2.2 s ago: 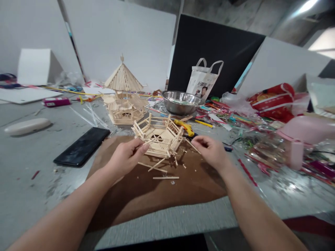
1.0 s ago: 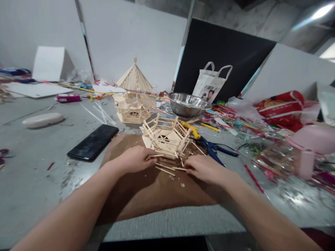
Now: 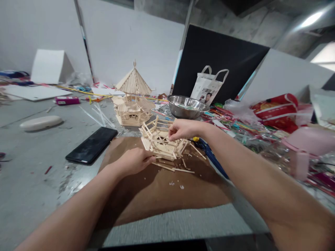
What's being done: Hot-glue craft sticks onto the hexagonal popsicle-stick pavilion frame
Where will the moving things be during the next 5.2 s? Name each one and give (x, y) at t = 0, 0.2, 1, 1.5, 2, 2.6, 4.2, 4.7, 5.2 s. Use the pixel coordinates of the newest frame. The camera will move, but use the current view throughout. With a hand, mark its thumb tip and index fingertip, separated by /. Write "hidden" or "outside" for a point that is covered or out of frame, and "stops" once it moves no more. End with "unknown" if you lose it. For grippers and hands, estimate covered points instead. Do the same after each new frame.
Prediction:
blue-handled cutters: (210, 154) (210, 154) (210, 154) (210, 154) (210, 154) (210, 154) (210, 152) (219, 154) (231, 158)
wooden craft stick: hidden hidden hidden hidden hidden hidden (168, 161) (164, 154) (159, 148)
short wooden stick: (184, 171) (184, 171) (168, 177) (170, 172) stops
left hand: (155, 159)/(150, 163) (154, 159)/(149, 163) (153, 155)/(151, 158) (153, 160)/(152, 163) (156, 161)/(157, 159) (156, 161)/(158, 158) (167, 165)/(164, 172) (164, 157)/(163, 162) (161, 151)/(157, 158)
right hand: (172, 140)/(172, 141) (171, 141)/(171, 142) (177, 174)/(178, 177) (189, 172)/(188, 174) (172, 135)/(170, 136) (170, 138)/(169, 140) (203, 155)/(210, 144) unknown

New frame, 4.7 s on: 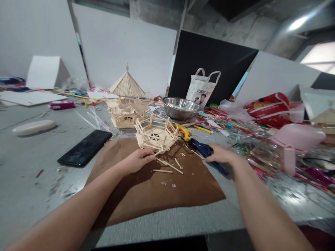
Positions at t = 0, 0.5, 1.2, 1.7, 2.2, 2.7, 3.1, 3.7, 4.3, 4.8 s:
blue-handled cutters: (211, 152) (222, 155) (172, 152) (168, 156) stops
wooden craft stick: (157, 153) (151, 148) (157, 149) (160, 153) (159, 152) stops
left hand: (156, 157)/(155, 162) (152, 150)/(149, 157) (153, 151)/(155, 157) (156, 157)/(164, 155) (157, 158)/(165, 154) (157, 157)/(161, 156) (158, 157)/(165, 156) (159, 157)/(165, 158) (158, 155)/(162, 158) (157, 154)/(161, 157)

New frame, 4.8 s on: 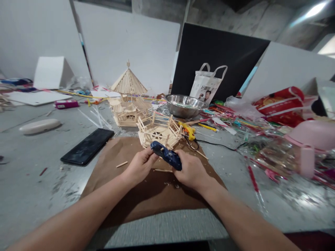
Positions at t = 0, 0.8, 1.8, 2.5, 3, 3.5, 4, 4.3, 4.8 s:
blue-handled cutters: (168, 155) (170, 157) (170, 157) (170, 161) (171, 162) (170, 158) (170, 156) (170, 159) (170, 165)
wooden craft stick: (161, 150) (162, 155) (162, 155) (163, 160) (162, 160) (162, 154) (163, 154) (162, 157) (162, 163)
left hand: (159, 153)/(163, 156) (157, 159)/(163, 161) (160, 158)/(163, 163) (161, 161)/(153, 173) (162, 163)/(158, 174) (162, 157)/(165, 162) (162, 158)/(163, 165) (161, 161)/(152, 171) (158, 166)/(157, 176)
right hand: (176, 166)/(173, 157) (175, 169)/(171, 150) (178, 170)/(168, 150) (175, 172)/(168, 154) (175, 172)/(170, 155) (178, 169)/(172, 158) (178, 169)/(170, 152) (179, 172)/(170, 153) (176, 174)/(169, 157)

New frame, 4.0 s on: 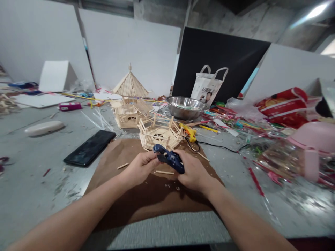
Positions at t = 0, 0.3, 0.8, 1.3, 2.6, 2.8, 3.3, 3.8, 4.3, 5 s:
blue-handled cutters: (171, 158) (171, 161) (170, 167) (171, 167) (213, 152) (209, 147) (214, 154) stops
black smartphone: (90, 149) (90, 149) (90, 149) (90, 149) (90, 149) (90, 149) (90, 149) (94, 143) (95, 145) (114, 149)
wooden craft stick: (163, 155) (163, 159) (162, 165) (162, 165) (154, 145) (155, 145) (157, 153) (156, 158) (155, 161) (153, 164)
left hand: (163, 160)/(164, 167) (162, 163)/(153, 172) (159, 168)/(158, 177) (158, 171)/(158, 178) (154, 149)/(157, 150) (155, 150)/(157, 151) (158, 158)/(161, 160) (103, 142)/(102, 133) (106, 144)/(99, 134) (121, 147)/(114, 135)
right hand: (179, 171)/(171, 154) (180, 174)/(171, 155) (177, 176)/(170, 159) (175, 177)/(171, 162) (206, 149)/(217, 149) (201, 144)/(204, 142) (162, 156)/(163, 163) (166, 158)/(168, 164) (165, 160)/(167, 167) (164, 163)/(165, 170)

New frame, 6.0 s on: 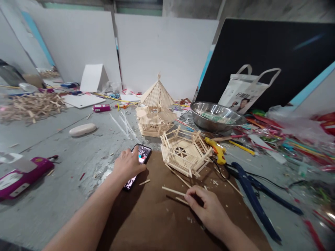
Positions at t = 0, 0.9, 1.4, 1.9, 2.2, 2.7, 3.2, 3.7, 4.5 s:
wooden craft stick: (174, 192) (169, 183) (146, 134) (154, 137) (155, 136) (155, 134) hidden hidden hidden
left hand: (143, 164)/(139, 149) (146, 150)/(148, 143) (142, 143)/(142, 150) (152, 141)/(150, 149) (150, 141)/(149, 149) (150, 140)/(148, 146) (156, 144)/(155, 146) (170, 150)/(168, 150) (163, 149)/(171, 146)
right hand: (187, 195)/(187, 200) (184, 188)/(182, 190) (144, 183)/(148, 185) (107, 227)/(115, 217) (107, 225)/(115, 216) (107, 226)/(115, 216) (170, 167)/(169, 163) (173, 155)/(171, 153) (185, 152)/(184, 153)

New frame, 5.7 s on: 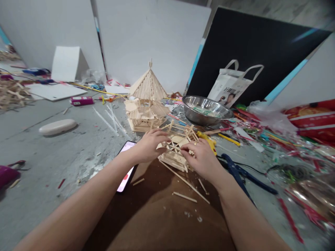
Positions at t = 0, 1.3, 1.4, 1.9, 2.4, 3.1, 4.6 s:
left hand: (166, 150)/(171, 143) (155, 130)/(160, 123) (154, 130)/(160, 125) (171, 144)/(174, 138) (178, 147)/(176, 149) (178, 149)/(177, 150) (171, 148)/(171, 147)
right hand: (183, 151)/(180, 152) (183, 151)/(180, 152) (183, 151)/(180, 152) (182, 150)/(180, 150) (188, 148)/(185, 143) (191, 157)/(190, 154) (191, 156)/(188, 157)

